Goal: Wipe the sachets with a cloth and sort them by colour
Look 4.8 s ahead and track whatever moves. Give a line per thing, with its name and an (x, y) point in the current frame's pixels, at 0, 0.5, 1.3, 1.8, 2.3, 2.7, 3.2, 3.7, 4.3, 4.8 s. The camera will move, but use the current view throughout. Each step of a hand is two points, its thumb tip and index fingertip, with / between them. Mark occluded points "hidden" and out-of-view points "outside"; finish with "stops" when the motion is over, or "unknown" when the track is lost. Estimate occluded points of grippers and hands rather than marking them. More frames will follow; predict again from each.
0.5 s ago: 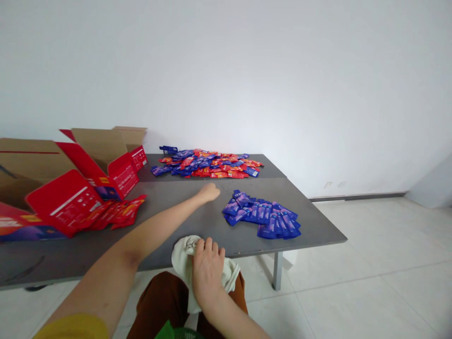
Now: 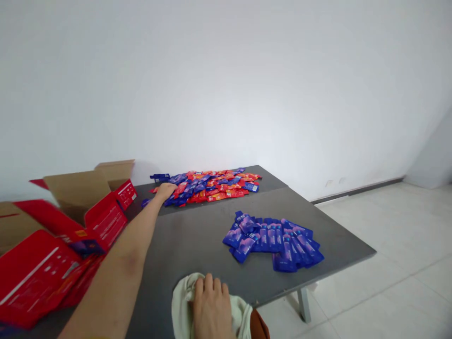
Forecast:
white cloth: (206, 306) (205, 294) (212, 328) (190, 287) (182, 309) (187, 302) (187, 295) (176, 276) (182, 293) (206, 316)
red sachet: hidden hidden (172, 254) (168, 297) (173, 273) (177, 258) (166, 264) (162, 290) (164, 264) (167, 278)
right hand: (206, 292)/(199, 285) (206, 289)/(201, 285) (203, 288)/(208, 286) (183, 257)/(192, 261) (143, 326)/(162, 281) (163, 292)/(169, 275) (162, 295)/(169, 278) (153, 285)/(158, 269) (159, 306)/(159, 290) (195, 291)/(176, 281)

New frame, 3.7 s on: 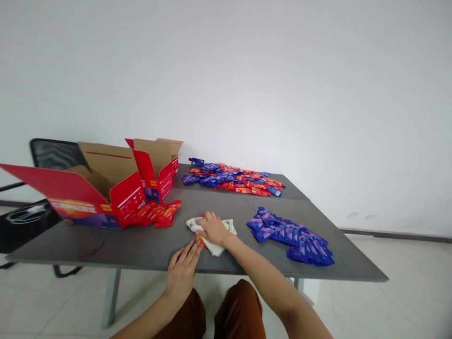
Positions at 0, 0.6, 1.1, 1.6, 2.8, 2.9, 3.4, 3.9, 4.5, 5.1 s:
white cloth: (212, 234) (217, 246) (239, 261) (208, 250) (240, 248) (241, 251) (242, 250) (240, 249) stops
red sachet: (201, 240) (205, 223) (207, 233) (221, 227) (205, 227) (193, 208) (166, 212) (173, 209) hidden hidden
left hand: (189, 265)/(203, 247) (189, 268)/(202, 249) (212, 246)/(207, 229) (203, 231)/(206, 233) (199, 222)/(199, 230) (188, 209)/(186, 215) (159, 212)/(159, 211) (172, 196)/(165, 203) (216, 179)/(213, 180) (202, 182)/(201, 180)
right hand: (197, 233)/(200, 225) (203, 247)/(202, 238) (233, 243)/(222, 232) (207, 239)/(198, 227) (233, 235)/(227, 225) (234, 237)/(227, 226) (235, 238)/(229, 227) (235, 238)/(231, 226) (236, 239)/(228, 227) (233, 241)/(225, 227)

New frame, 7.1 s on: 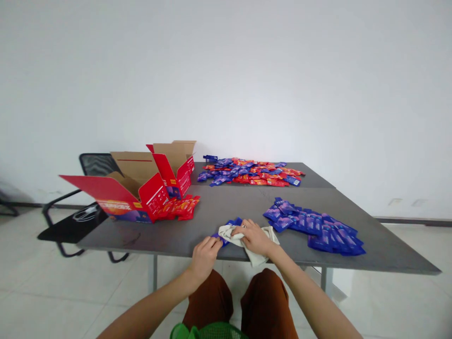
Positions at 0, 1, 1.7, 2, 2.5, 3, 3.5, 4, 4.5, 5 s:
white cloth: (251, 241) (273, 226) (235, 229) (231, 239) (231, 241) (244, 231) (247, 261) (251, 268) (251, 266) (261, 256)
blue sachet: (227, 232) (216, 219) (217, 232) (223, 216) (224, 217) (217, 224) (224, 199) (273, 206) (271, 210) (269, 208)
left hand: (219, 245)/(221, 245) (215, 228)/(213, 230) (216, 231)/(217, 231) (217, 230)/(219, 230) (217, 231)/(219, 231) (209, 230)/(210, 231) (219, 201)/(220, 198) (265, 205)/(268, 201) (262, 213)/(267, 210) (221, 181)/(217, 180)
right hand: (242, 237)/(232, 235) (257, 217)/(246, 218) (227, 222)/(223, 218) (222, 229)/(218, 225) (224, 232)/(219, 229) (239, 219)/(236, 218) (241, 240)/(237, 235) (245, 250)/(239, 243) (245, 253)/(240, 241) (255, 240)/(253, 233)

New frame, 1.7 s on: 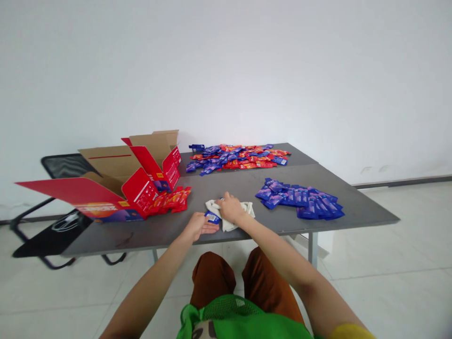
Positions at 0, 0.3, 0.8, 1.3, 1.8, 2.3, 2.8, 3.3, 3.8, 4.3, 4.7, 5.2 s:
white cloth: (231, 213) (228, 222) (228, 224) (239, 213) (244, 239) (249, 245) (249, 243) (257, 232) (258, 233) (252, 233) (251, 234) (252, 241)
blue sachet: (213, 218) (218, 202) (218, 203) (213, 211) (216, 185) (264, 187) (262, 190) stops
blue sachet: hidden hidden hidden hidden hidden hidden hidden hidden (212, 169) (224, 197) (225, 201) (223, 208)
left hand: (212, 217)/(214, 217) (213, 216)/(215, 215) (213, 216)/(216, 217) (205, 216)/(206, 218) (211, 187)/(213, 185) (257, 186)/(259, 183) (255, 194)/(260, 190) (212, 169)/(208, 169) (214, 174)/(206, 171) (213, 197)/(222, 196) (218, 204)/(226, 197) (220, 204)/(234, 197)
right hand: (222, 207)/(218, 204) (218, 214)/(213, 211) (220, 216)/(215, 215) (233, 203)/(230, 203) (237, 222)/(233, 217) (242, 230)/(235, 224) (242, 232)/(237, 223) (251, 220)/(248, 213) (251, 221)/(248, 213) (245, 221)/(244, 214) (245, 221)/(244, 214) (247, 228)/(246, 219)

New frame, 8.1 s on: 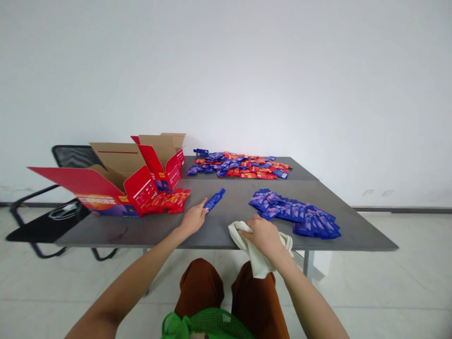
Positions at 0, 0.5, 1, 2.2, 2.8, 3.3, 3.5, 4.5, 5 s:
white cloth: (260, 247) (219, 225) (221, 221) (240, 256) (250, 257) (250, 256) (251, 253) (252, 254) (230, 224)
blue sachet: (213, 201) (209, 212) (204, 225) (224, 178) (275, 206) (268, 209) stops
blue sachet: hidden hidden hidden hidden hidden hidden (219, 171) (226, 197) hidden
left hand: (208, 209)/(210, 202) (205, 214)/(213, 215) (201, 206)/(211, 214) (226, 180)/(222, 184) (285, 214)/(284, 209) (229, 175)/(228, 173) (222, 170)/(215, 171) (226, 204)/(220, 201) (225, 238)/(220, 230)
right hand: (243, 231)/(248, 231) (205, 219)/(205, 206) (206, 216)/(210, 210) (227, 244)/(232, 234) (241, 244)/(245, 236) (240, 248)/(244, 237) (240, 249)/(244, 237) (242, 238)/(246, 236) (219, 214)/(224, 208)

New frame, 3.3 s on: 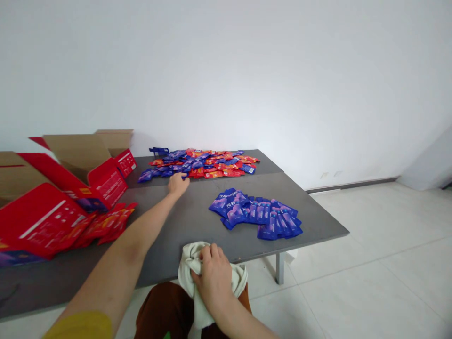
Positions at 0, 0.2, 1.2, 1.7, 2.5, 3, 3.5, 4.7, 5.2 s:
white cloth: (208, 281) (209, 276) (209, 278) (177, 249) (177, 243) (184, 249) (212, 234) (191, 241) (197, 235)
blue sachet: hidden (178, 174) (184, 206) hidden hidden (155, 251) (173, 239) (165, 248) (165, 246)
left hand: (187, 179)/(187, 176) (180, 173)/(173, 174) (183, 216)/(177, 212) (174, 267)/(172, 253) (146, 267)/(155, 267) (146, 266)/(157, 262) (141, 256)/(150, 254) (163, 242)/(172, 239) (164, 246)/(172, 239)
right hand: (196, 273)/(201, 258) (196, 274)/(200, 258) (198, 261)/(203, 255) (160, 240)/(170, 228) (153, 241)/(156, 236) (165, 242)/(169, 235) (196, 220)/(198, 220) (176, 233)/(176, 226) (179, 227)/(182, 223)

